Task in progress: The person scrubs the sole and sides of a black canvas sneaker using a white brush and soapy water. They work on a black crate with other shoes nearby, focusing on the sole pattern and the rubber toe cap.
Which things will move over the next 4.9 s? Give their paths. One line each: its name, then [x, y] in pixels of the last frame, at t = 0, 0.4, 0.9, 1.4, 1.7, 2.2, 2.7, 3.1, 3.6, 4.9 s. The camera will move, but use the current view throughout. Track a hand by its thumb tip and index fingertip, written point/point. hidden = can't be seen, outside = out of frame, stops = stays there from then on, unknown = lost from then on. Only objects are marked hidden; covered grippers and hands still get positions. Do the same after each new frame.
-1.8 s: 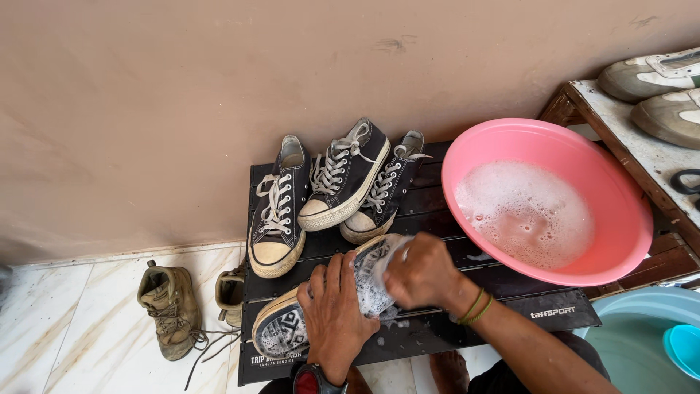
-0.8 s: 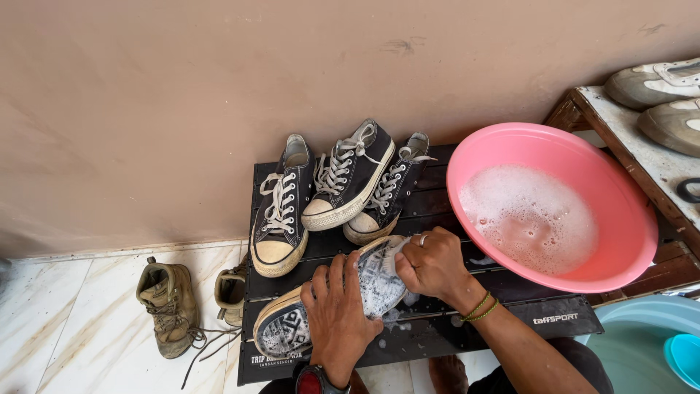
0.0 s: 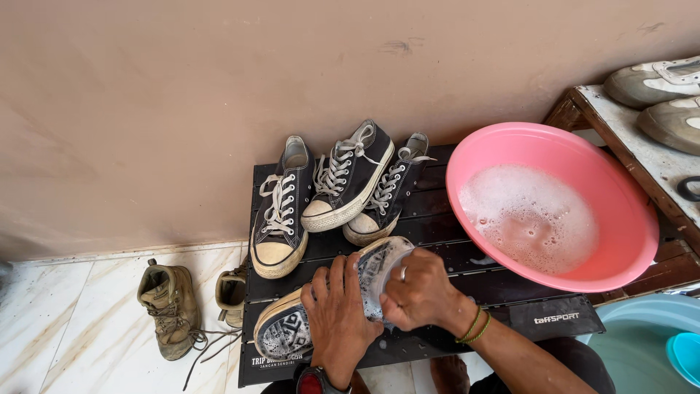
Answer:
white scrub brush: [380, 288] [374, 288] [395, 253] [378, 264] [379, 263] [383, 272] [404, 267] [398, 272] [403, 259] [392, 268]
right hand: [381, 294]/[404, 301] [376, 292]/[398, 299] [398, 241]/[415, 261] [384, 263]/[405, 284] [383, 267]/[403, 281] [384, 274]/[404, 287] [406, 254]/[426, 271] [406, 263]/[419, 281] [408, 247]/[426, 263] [396, 251]/[419, 271]

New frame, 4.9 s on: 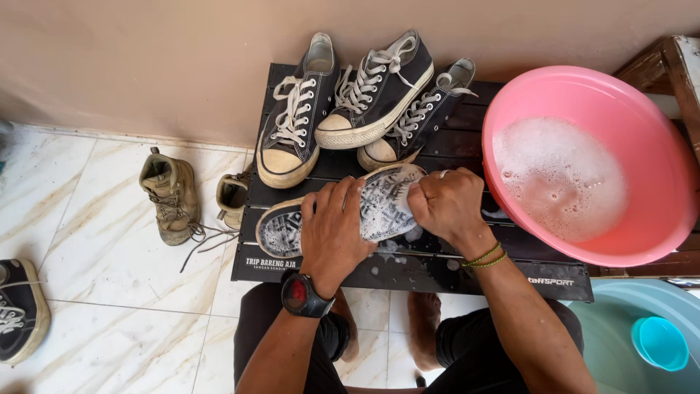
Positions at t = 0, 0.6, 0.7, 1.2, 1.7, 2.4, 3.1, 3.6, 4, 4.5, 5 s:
black canvas sneaker with patterned sole: [342, 212] [344, 213] [343, 214] [346, 213] [346, 213] [355, 215] [353, 216] [354, 216] [353, 216] [358, 213] [365, 211]
white scrub brush: [407, 198] [413, 189] [399, 209] [420, 195] [407, 207] [418, 179] [395, 190] [403, 185] [396, 185] [406, 182] [413, 177]
left hand: [372, 240]/[360, 180] [376, 246]/[365, 182] [375, 246]/[366, 184] [378, 244]/[365, 181] [375, 240]/[366, 179] [385, 243]/[379, 184] [384, 251]/[379, 190] [388, 251]/[376, 177] [389, 252]/[374, 178] [372, 250]/[367, 186] [376, 246]/[374, 189]
right hand: [416, 182]/[434, 207] [425, 178]/[440, 202] [396, 210]/[414, 230] [427, 184]/[444, 207] [409, 208]/[430, 217] [420, 167]/[441, 188] [398, 184]/[415, 209] [418, 174]/[423, 199] [402, 172]/[418, 198] [408, 172]/[421, 202] [419, 154]/[434, 186]

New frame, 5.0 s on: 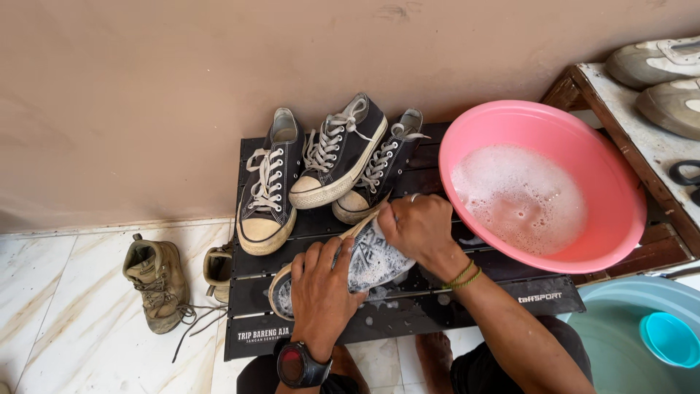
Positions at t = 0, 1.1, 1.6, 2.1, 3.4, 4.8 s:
white scrub brush: [382, 224] [381, 223] [366, 236] [357, 251] [374, 248] [379, 251]
right hand: [382, 202]/[402, 229] [385, 202]/[403, 231] [365, 230]/[389, 246] [347, 244]/[379, 259] [372, 249]/[395, 264] [382, 240]/[405, 258]

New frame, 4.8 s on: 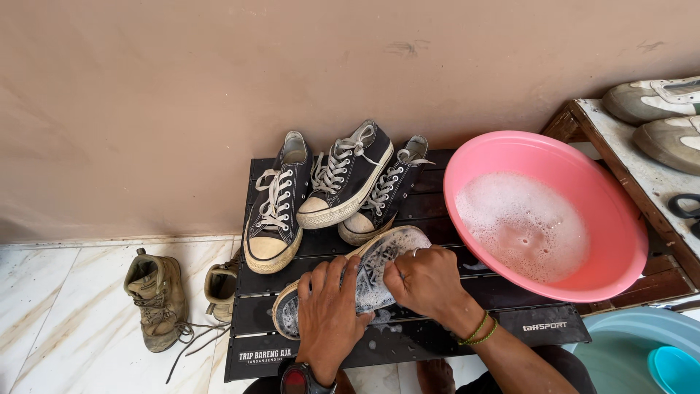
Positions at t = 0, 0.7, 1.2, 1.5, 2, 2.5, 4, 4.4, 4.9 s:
white scrub brush: [386, 274] [410, 262] [392, 276] [403, 263] [401, 265] [411, 252] [391, 274] [390, 269] [399, 251]
right hand: [389, 262]/[412, 281] [399, 290]/[406, 238] [378, 303]/[389, 250] [387, 287]/[401, 240] [385, 288]/[401, 243] [396, 268]/[413, 231] [377, 296]/[390, 248] [375, 292]/[387, 244] [381, 271]/[399, 229]

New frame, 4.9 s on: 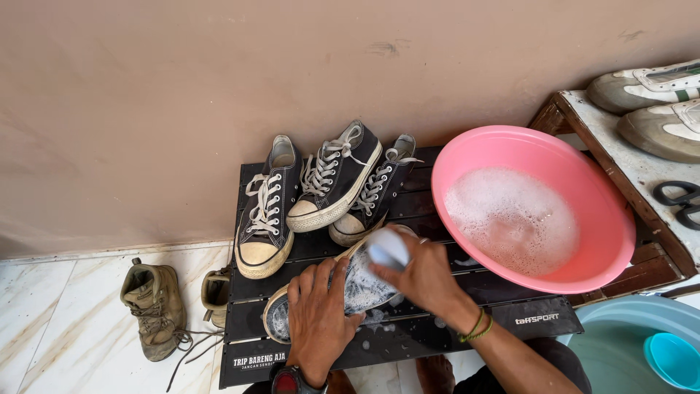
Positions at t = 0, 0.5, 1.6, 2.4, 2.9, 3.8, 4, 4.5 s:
black canvas sneaker with patterned sole: [342, 283] [342, 282] [341, 284] [341, 280] [329, 281] stops
white scrub brush: [387, 250] [383, 259] [395, 236] [371, 268] [394, 246] [390, 266] [397, 267] [413, 248]
left hand: [363, 316]/[345, 260] [362, 315]/[345, 260] [362, 315]/[345, 261] [363, 314]/[344, 259] [348, 314]/[331, 257] stops
right hand: [370, 270]/[387, 227] [367, 279]/[380, 235] [378, 250]/[399, 213] [358, 289]/[369, 242] [380, 262]/[399, 226] [380, 290]/[390, 245] [388, 293]/[397, 247] [400, 266]/[416, 239]

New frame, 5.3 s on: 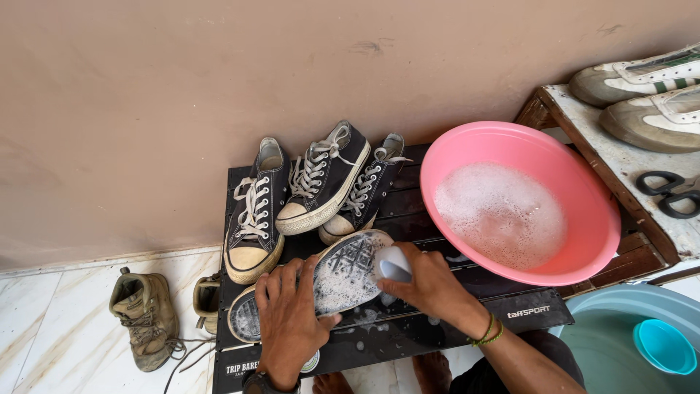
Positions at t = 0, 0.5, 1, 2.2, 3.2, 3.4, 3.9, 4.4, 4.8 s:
black canvas sneaker with patterned sole: [313, 286] [318, 286] [329, 286] stops
white scrub brush: [393, 265] [383, 240] [358, 267] [379, 261] [373, 253] [388, 234] [363, 271] [380, 242] [366, 255]
left hand: [340, 319]/[314, 260] [350, 318]/[322, 259] [361, 315]/[334, 258] stops
right hand: [380, 285]/[394, 248] [367, 253]/[389, 225] [345, 290]/[353, 244] [366, 279]/[380, 242] [358, 272]/[372, 232] [370, 248]/[395, 232] [352, 292]/[363, 246] [364, 256]/[389, 227] [352, 274]/[367, 234]

